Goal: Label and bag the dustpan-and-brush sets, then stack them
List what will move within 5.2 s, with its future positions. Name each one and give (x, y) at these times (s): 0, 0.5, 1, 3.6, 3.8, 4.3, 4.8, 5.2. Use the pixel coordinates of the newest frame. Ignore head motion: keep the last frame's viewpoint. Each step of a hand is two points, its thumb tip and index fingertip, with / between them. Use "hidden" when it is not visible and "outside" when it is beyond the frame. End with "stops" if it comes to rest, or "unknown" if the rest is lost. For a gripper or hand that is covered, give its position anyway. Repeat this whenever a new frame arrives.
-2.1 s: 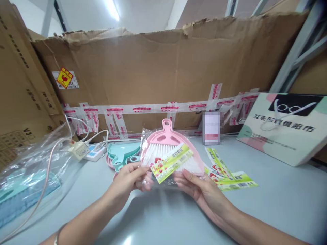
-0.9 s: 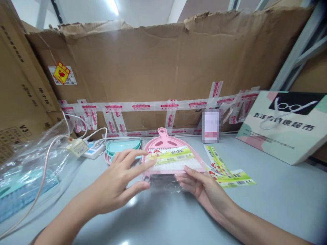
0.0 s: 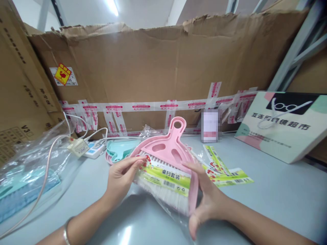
pink dustpan-and-brush set in clear bag: (166, 165) (161, 151) (161, 145) (269, 179) stops
teal dustpan: (122, 148) (122, 148) (122, 148) (125, 139) (151, 168) (150, 161) (149, 163) (148, 164)
teal brush with blue bristles: hidden hidden hidden (159, 158) (159, 160) (158, 164) (157, 169) (192, 126)
left hand: (141, 160)/(145, 158) (127, 164)/(142, 149) (142, 165)/(143, 161) (99, 140)/(108, 143) (111, 154)/(122, 159) (131, 149)/(133, 138) unknown
right hand: (195, 239)/(183, 164) (181, 179)/(179, 180) (186, 165)/(194, 142) unknown

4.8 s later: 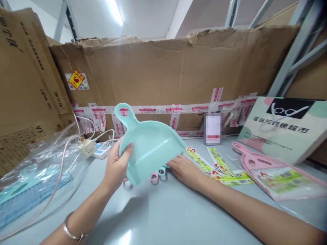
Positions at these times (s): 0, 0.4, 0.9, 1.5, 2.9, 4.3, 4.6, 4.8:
teal dustpan: (162, 160) (161, 161) (159, 170) (161, 171) (169, 178) (169, 182) (165, 174) (164, 173)
teal brush with blue bristles: (165, 168) (199, 127) (169, 164) (166, 168) (168, 174) (167, 178) (164, 170) (163, 169)
right hand: (174, 168)/(164, 166) (210, 130)/(207, 126) (184, 155)/(179, 153) (182, 160)/(180, 157) (178, 161)/(171, 160) (172, 138)/(170, 139) (200, 152)/(208, 152) (197, 165)/(207, 160)

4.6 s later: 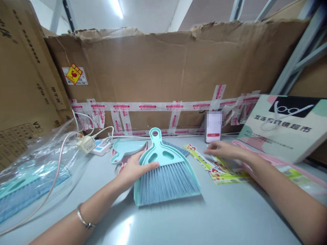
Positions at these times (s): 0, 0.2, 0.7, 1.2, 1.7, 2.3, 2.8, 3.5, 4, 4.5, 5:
teal dustpan: (165, 172) (164, 171) (163, 169) (159, 166) (159, 161) (157, 152) (173, 156) (174, 157) (172, 172) (172, 173) (178, 160)
teal brush with blue bristles: (163, 168) (163, 166) (161, 165) (159, 162) (159, 157) (156, 150) (172, 152) (173, 153) (172, 168) (171, 167) (176, 156)
yellow-green paper label: (199, 157) (197, 155) (196, 152) (186, 200) (175, 159) (164, 149) (178, 153) (182, 158) (187, 171) (179, 168) (189, 153)
clear plastic bag: hidden hidden hidden hidden hidden hidden (33, 166) (29, 161) (101, 97) (148, 126) (156, 126)
left hand: (159, 163)/(156, 153) (159, 162)/(154, 152) (157, 160)/(153, 151) (156, 158)/(153, 154) (152, 150)/(154, 149) (154, 153)/(148, 146) (120, 135)/(116, 135) (57, 139)/(53, 143) (100, 123)/(102, 114) (150, 152)/(155, 147) (151, 153)/(153, 139)
right hand: (200, 150)/(208, 150) (197, 163)/(207, 158) (198, 155)/(202, 149) (193, 199)/(189, 194) (176, 159)/(178, 158) (186, 147)/(191, 139) (179, 151)/(178, 144) (179, 152)/(179, 143) (182, 161)/(173, 159) (179, 163)/(173, 154) (184, 155)/(182, 147)

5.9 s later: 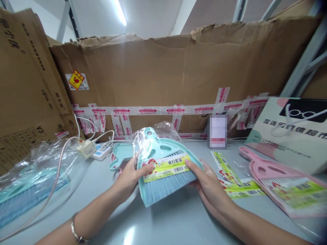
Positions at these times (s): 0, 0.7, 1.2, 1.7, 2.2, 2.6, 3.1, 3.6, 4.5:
teal dustpan: (165, 167) (164, 169) (158, 161) (165, 153) (168, 154) (170, 151) (163, 158) (170, 155) (159, 145)
teal brush with blue bristles: (163, 163) (163, 165) (157, 158) (164, 151) (167, 151) (169, 149) (162, 155) (169, 152) (158, 142)
yellow-green paper label: (167, 167) (162, 164) (158, 157) (166, 153) (167, 152) (170, 151) (164, 164) (170, 158) (158, 149)
clear plastic bag: (157, 142) (161, 153) (156, 152) (165, 151) (168, 154) (170, 153) (163, 160) (168, 159) (160, 148)
left hand: (155, 164)/(150, 149) (154, 162)/(153, 162) (149, 157)/(148, 156) (154, 171)/(151, 149) (150, 157)/(146, 151) (156, 170)/(153, 153) (171, 188)/(172, 190) (137, 171)/(136, 178) (143, 161)/(144, 155)
right hand: (185, 159)/(187, 158) (179, 161)/(175, 161) (177, 169)/(176, 165) (183, 159)/(185, 163) (183, 160)/(184, 160) (182, 164)/(181, 157) (176, 174)/(177, 167) (181, 167)/(185, 165) (181, 189)/(189, 139)

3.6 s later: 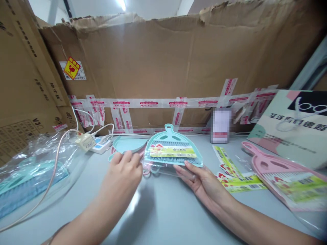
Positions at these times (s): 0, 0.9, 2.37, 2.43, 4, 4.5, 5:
teal dustpan: (172, 148) (161, 138) (168, 142) (168, 141) hidden (314, 183) (314, 183)
teal brush with blue bristles: (171, 146) (160, 135) (167, 140) (168, 140) hidden (309, 178) (309, 178)
yellow-green paper label: (172, 152) (160, 142) (168, 159) (168, 158) hidden outside outside
clear plastic bag: (170, 152) (162, 142) (168, 143) (168, 143) hidden outside outside
left hand: (138, 165)/(137, 172) (144, 154)/(146, 149) (153, 159)/(135, 137) (151, 157)/(134, 137) (140, 153)/(138, 152) (125, 152)/(122, 150) (103, 147)/(114, 151)
right hand: (184, 161)/(187, 159) (185, 183)/(193, 132) (185, 157)/(201, 135) (188, 154)/(201, 134) unknown

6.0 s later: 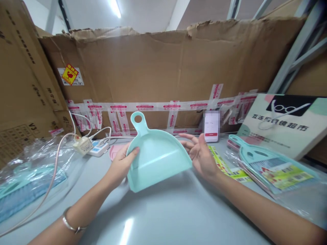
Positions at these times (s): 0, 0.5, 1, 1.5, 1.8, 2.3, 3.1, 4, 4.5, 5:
teal dustpan: (157, 158) (158, 166) (158, 170) (159, 174) (162, 174) (168, 179) (173, 186) (160, 166) (155, 161) (156, 161)
teal brush with blue bristles: hidden hidden (207, 118) (164, 163) (164, 166) (167, 174) (172, 181) (159, 161) (154, 156) (156, 157)
yellow-green paper label: (218, 159) (218, 159) (218, 159) (218, 159) (218, 159) (218, 159) (218, 159) (216, 159) (209, 139) (164, 168)
left hand: (141, 147)/(142, 144) (146, 150)/(149, 147) (145, 151)/(150, 148) (152, 156)/(154, 153) (156, 160)/(156, 154) (159, 164)/(161, 157) (164, 166)/(166, 165) (148, 151)/(149, 157) (144, 148)/(146, 149) (148, 150)/(150, 150)
right hand: (194, 137)/(179, 138) (173, 162)/(168, 162) (224, 119)/(220, 122) (173, 151)/(171, 152) (173, 153)/(172, 153) (167, 155)/(165, 159) (165, 156)/(166, 156) (208, 153)/(209, 145) (204, 132)/(208, 135) (170, 150)/(175, 152)

